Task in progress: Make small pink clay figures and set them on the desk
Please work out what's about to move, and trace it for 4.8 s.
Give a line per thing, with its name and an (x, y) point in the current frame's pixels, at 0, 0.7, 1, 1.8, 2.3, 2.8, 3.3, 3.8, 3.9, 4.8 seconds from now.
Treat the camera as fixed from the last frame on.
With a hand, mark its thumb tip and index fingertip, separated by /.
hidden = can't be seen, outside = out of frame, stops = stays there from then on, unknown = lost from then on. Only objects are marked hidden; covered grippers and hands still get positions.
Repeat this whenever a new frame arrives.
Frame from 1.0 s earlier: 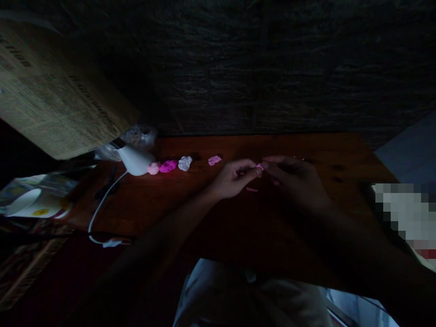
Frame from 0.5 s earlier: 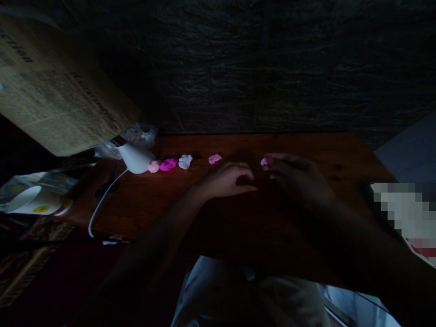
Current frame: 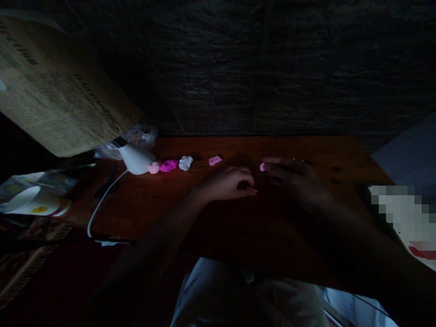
thin pink clay strip: (253, 190) (253, 190) (253, 190) hidden hidden (255, 169) (254, 164) (256, 165) stops
left hand: (256, 194)/(253, 191) (261, 171)/(256, 173) (260, 170)/(257, 175) (261, 195)/(258, 187) (257, 185)/(262, 184) (254, 168)/(253, 167) (253, 165)/(254, 160) (254, 163)/(256, 161) (253, 163)/(255, 159) (257, 171)/(256, 164)

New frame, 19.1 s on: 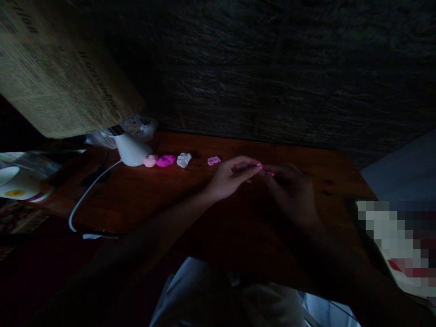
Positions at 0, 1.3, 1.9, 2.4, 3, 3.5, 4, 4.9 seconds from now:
left hand: (261, 171)/(260, 166) (265, 178)/(259, 173) stops

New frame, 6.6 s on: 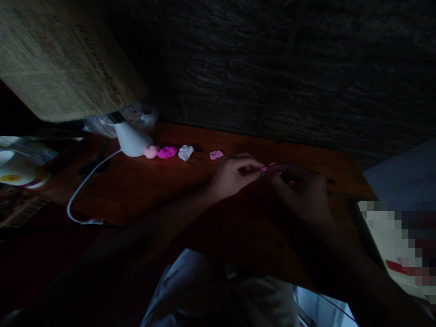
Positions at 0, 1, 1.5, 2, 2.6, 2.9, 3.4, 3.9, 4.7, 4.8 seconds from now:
small pink clay figure body: (264, 168) (263, 162) (263, 163) (266, 164) (266, 165) (266, 165) (263, 159) (267, 165) (266, 172) (266, 172)
left hand: (264, 172)/(266, 170) (268, 168)/(264, 165) (267, 171)/(262, 167) (268, 173)/(264, 168) (268, 173)/(265, 169) (267, 173)/(265, 169) (266, 167)/(264, 162) (268, 170)/(272, 166) (267, 175)/(266, 178) (266, 176)/(267, 178)
right hand: (270, 171)/(265, 172) (269, 171)/(265, 169) (265, 171)/(264, 166) (266, 172)/(264, 167) (267, 172)/(264, 167) (266, 172)/(264, 168) (264, 172)/(263, 166) (263, 175)/(260, 171) (256, 182)/(260, 188) (258, 182)/(261, 189)

